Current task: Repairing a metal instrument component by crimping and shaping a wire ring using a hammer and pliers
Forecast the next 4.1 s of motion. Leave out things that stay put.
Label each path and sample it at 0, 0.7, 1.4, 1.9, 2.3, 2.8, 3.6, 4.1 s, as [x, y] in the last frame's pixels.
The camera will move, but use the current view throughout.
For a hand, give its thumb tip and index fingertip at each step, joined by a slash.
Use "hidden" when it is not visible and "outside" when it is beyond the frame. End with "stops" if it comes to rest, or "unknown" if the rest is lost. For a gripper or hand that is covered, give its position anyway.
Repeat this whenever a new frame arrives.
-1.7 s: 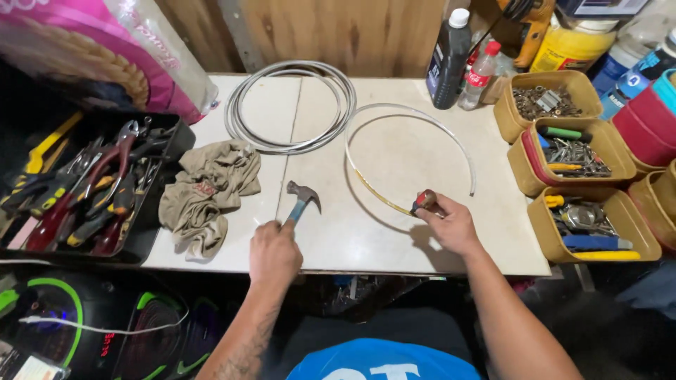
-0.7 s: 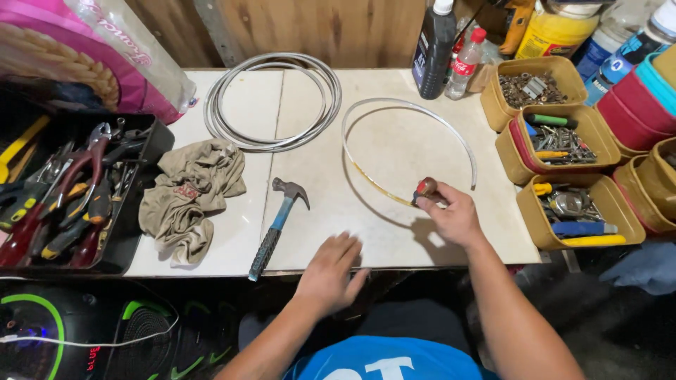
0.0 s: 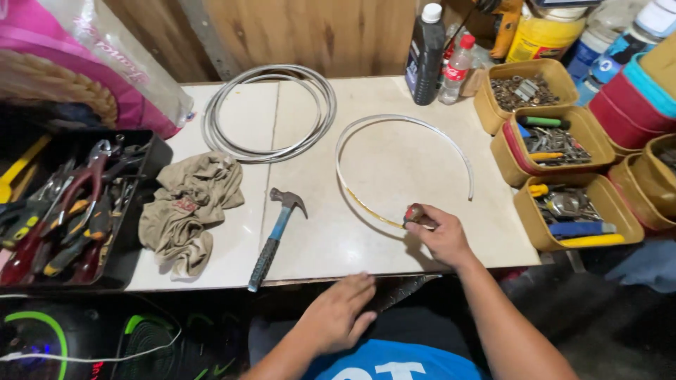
claw hammer with blue handle: [275, 236] [276, 233] [339, 247] stops
open metal ring with yellow patch: [404, 171] [379, 176] stops
short red-handled screwdriver: [413, 214] [387, 223] [387, 221] [392, 223] [398, 224] [393, 217] [402, 212] [402, 212]
left hand: [374, 315]/[375, 289] [276, 254]/[269, 229] [337, 270]/[335, 243] [339, 272]/[336, 244] [339, 273]/[337, 245] [339, 271]/[336, 244] [337, 273]/[335, 244] [341, 264]/[339, 241]
right hand: [407, 227]/[407, 213] [382, 230]/[382, 217] [387, 220]/[383, 212] [397, 224]/[392, 216] [408, 221]/[399, 215] [393, 214]/[388, 206] [402, 207]/[402, 198] [395, 225]/[406, 197]

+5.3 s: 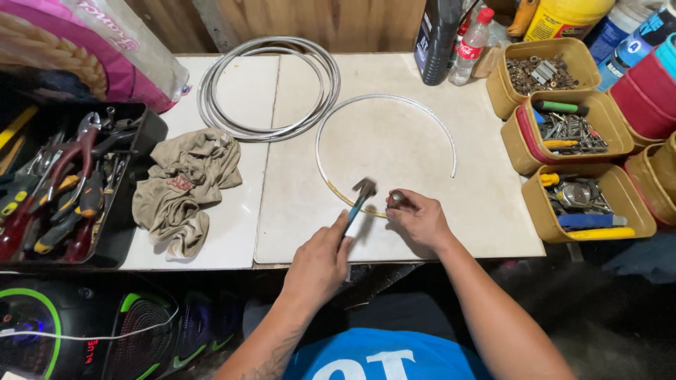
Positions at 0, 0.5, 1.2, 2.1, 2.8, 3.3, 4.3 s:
claw hammer with blue handle: [351, 217] [382, 202] [348, 229] [346, 231] [346, 231] stops
short red-handled screwdriver: [396, 199] [395, 201] [395, 198] [402, 196] [390, 189] [409, 194] [399, 199]
left hand: [349, 238]/[348, 213] [377, 236]/[379, 199] [345, 251]/[344, 226] [344, 252]/[343, 227] [345, 251]/[342, 226] stops
right hand: [385, 214]/[391, 193] [385, 214]/[390, 198] [387, 204]/[388, 195] [400, 190]/[398, 191] [380, 197]/[390, 191] [398, 204]/[401, 187] [390, 211]/[395, 188]

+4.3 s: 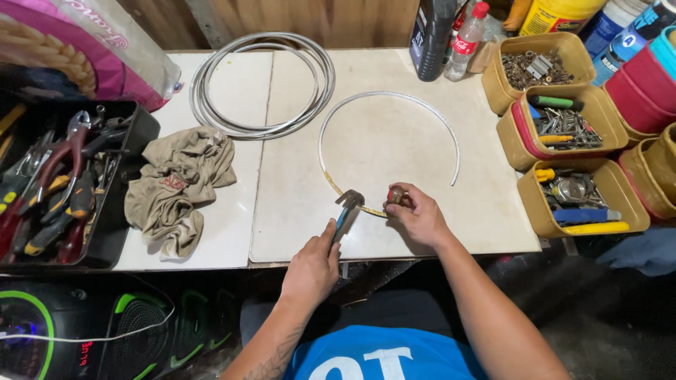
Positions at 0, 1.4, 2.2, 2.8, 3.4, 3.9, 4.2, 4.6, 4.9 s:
claw hammer with blue handle: [338, 226] [361, 219] [379, 209] [376, 208] [380, 213] [381, 207] [379, 212] [365, 219] [347, 229]
left hand: [338, 247]/[334, 221] [358, 245]/[357, 216] [372, 238]/[377, 206] [371, 239]/[373, 208] [373, 244]/[377, 212] [375, 245]/[376, 206] [371, 248]/[373, 210] [360, 251]/[362, 214] [345, 252]/[344, 224]
right hand: [386, 209]/[391, 186] [387, 209]/[392, 189] [385, 213]/[393, 201] [386, 212]/[392, 195] [387, 214]/[391, 200] [387, 216]/[388, 198] [386, 218]/[388, 205] [386, 221]/[385, 203] [390, 210]/[391, 199]

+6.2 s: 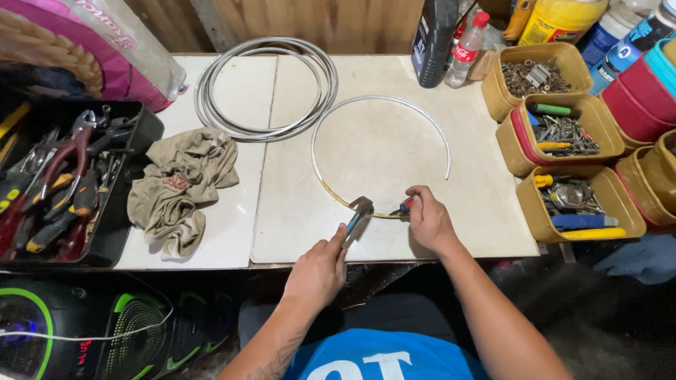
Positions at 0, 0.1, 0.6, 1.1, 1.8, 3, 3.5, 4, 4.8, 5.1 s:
claw hammer with blue handle: [348, 230] [348, 230] [339, 224] [340, 225] [340, 227] [369, 206] [374, 210] [372, 198] [374, 204] [371, 209]
open metal ring with yellow patch: [380, 157] [380, 157] [402, 165] [396, 159] [380, 156] stops
short red-handled screwdriver: [407, 205] [406, 205] [383, 214] [410, 203] [393, 202] stops
left hand: [344, 252]/[345, 226] [344, 252]/[345, 226] [334, 249]/[335, 221] [335, 249]/[335, 223] [339, 255]/[335, 224] [363, 231]/[365, 203] [366, 234]/[369, 206] [368, 228]/[368, 194] [367, 230]/[368, 202] [365, 235]/[368, 208]
right hand: [416, 199]/[407, 194] [413, 200]/[406, 194] [375, 226]/[381, 202] [406, 216]/[408, 196] [389, 211]/[393, 191] [386, 214]/[383, 201] stops

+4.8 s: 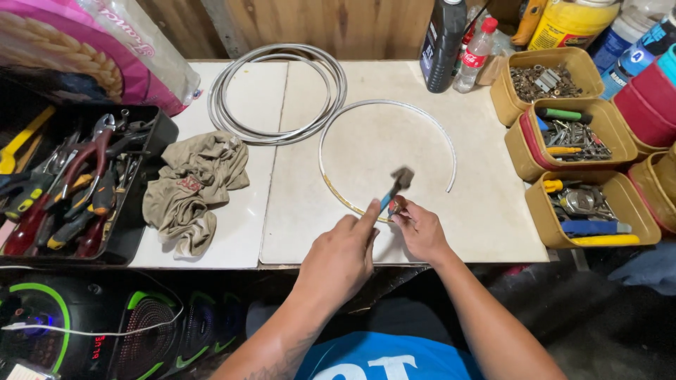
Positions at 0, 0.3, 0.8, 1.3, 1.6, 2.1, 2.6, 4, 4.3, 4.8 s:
claw hammer with blue handle: [381, 206] [379, 214] [385, 221] [389, 215] [373, 229] [350, 229] [336, 227] [277, 218] [297, 224] [297, 224]
open metal ring with yellow patch: [388, 161] [388, 161] [388, 161] [388, 161] [388, 161] [388, 161] [388, 161] [405, 170] [400, 176] [406, 175]
short red-handled screwdriver: [397, 205] [397, 205] [396, 208] [397, 207] [396, 209] [393, 211] [398, 209] [390, 226] [434, 222] [433, 241]
left hand: [374, 231]/[376, 203] [372, 236]/[375, 209] [375, 238]/[376, 209] [375, 239]/[377, 198] [361, 253]/[370, 213] [356, 245]/[358, 214] [339, 257]/[339, 227] [290, 237]/[290, 219] [352, 236]/[358, 226] [379, 232]/[378, 232]
right hand: [393, 214]/[390, 203] [393, 215]/[390, 207] [394, 216]/[391, 211] [394, 216]/[391, 212] [394, 218]/[387, 211] [394, 220]/[389, 208] [398, 212]/[397, 202] [384, 232]/[385, 219] [416, 223]/[414, 213] [421, 244]/[422, 236]

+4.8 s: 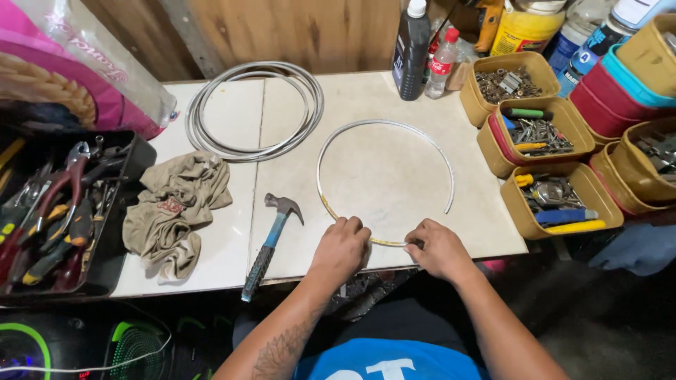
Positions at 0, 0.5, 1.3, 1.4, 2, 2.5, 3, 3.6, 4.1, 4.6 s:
claw hammer with blue handle: [270, 244] [270, 244] [270, 244] [270, 244] [270, 244] [270, 244] [270, 244] [270, 244] [270, 244] [280, 229]
open metal ring with yellow patch: [386, 183] [383, 182] [392, 170] [394, 170] [393, 177] [394, 178] [389, 186] [380, 107] [378, 215] [365, 205]
short red-handled screwdriver: [418, 245] [417, 244] [439, 224] [441, 224] [433, 236] [433, 235] [419, 248] [431, 236] [451, 265] hidden
left hand: [365, 240]/[365, 241] [366, 239]/[366, 242] [365, 234]/[337, 207] [378, 235]/[348, 207] [366, 276]/[360, 251] [385, 290]/[388, 262] [341, 231]/[340, 234] [361, 188]/[360, 167] [342, 266]/[339, 247] [283, 260]/[276, 244]
right hand: [407, 249]/[407, 241] [406, 248]/[405, 240] [417, 222]/[417, 218] [419, 222]/[418, 219] [411, 232]/[411, 229] [412, 233]/[411, 228] [398, 247]/[398, 242] [403, 232]/[407, 219] [433, 264]/[433, 255] [410, 273]/[407, 255]

